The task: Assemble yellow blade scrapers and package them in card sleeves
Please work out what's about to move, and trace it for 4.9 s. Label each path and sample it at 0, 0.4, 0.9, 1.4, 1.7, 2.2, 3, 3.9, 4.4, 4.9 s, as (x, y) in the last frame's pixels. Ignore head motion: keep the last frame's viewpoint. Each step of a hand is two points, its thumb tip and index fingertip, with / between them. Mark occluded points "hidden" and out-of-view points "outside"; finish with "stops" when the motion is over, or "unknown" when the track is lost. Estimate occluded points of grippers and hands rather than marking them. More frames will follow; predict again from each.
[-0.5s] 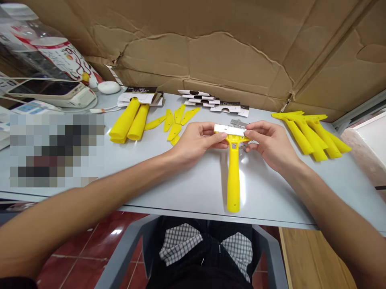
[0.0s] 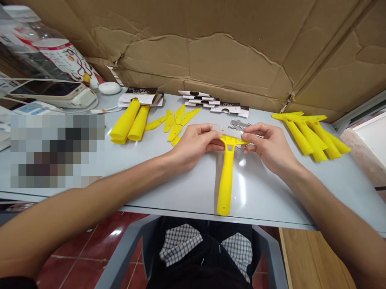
yellow scraper handle: (226, 175) (226, 175) (229, 176) (229, 174) (234, 174) (234, 172) (230, 175) (233, 169) stops
yellow plastic clamp plate: (190, 116) (190, 116) (190, 116) (190, 116) (190, 116) (190, 116) (190, 116) (189, 116) (189, 115) (196, 109)
left hand: (224, 133)/(224, 137) (224, 133)/(224, 136) (226, 132)/(227, 136) (222, 131)/(225, 136) (223, 132)/(225, 137) (223, 132)/(226, 135) (219, 130)/(220, 121) (192, 120)/(191, 118) (192, 120)/(192, 117) (190, 113)/(197, 106)

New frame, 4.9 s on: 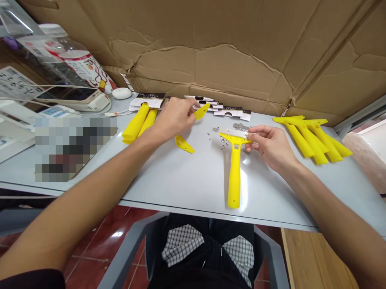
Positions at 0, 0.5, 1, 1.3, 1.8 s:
yellow plastic clamp plate: (200, 112) (222, 130) (232, 135) (236, 134) (236, 138)
left hand: (195, 117)/(201, 110) (222, 131)/(226, 121) (227, 133)/(226, 128) (227, 132)/(224, 130) (227, 136)/(224, 132)

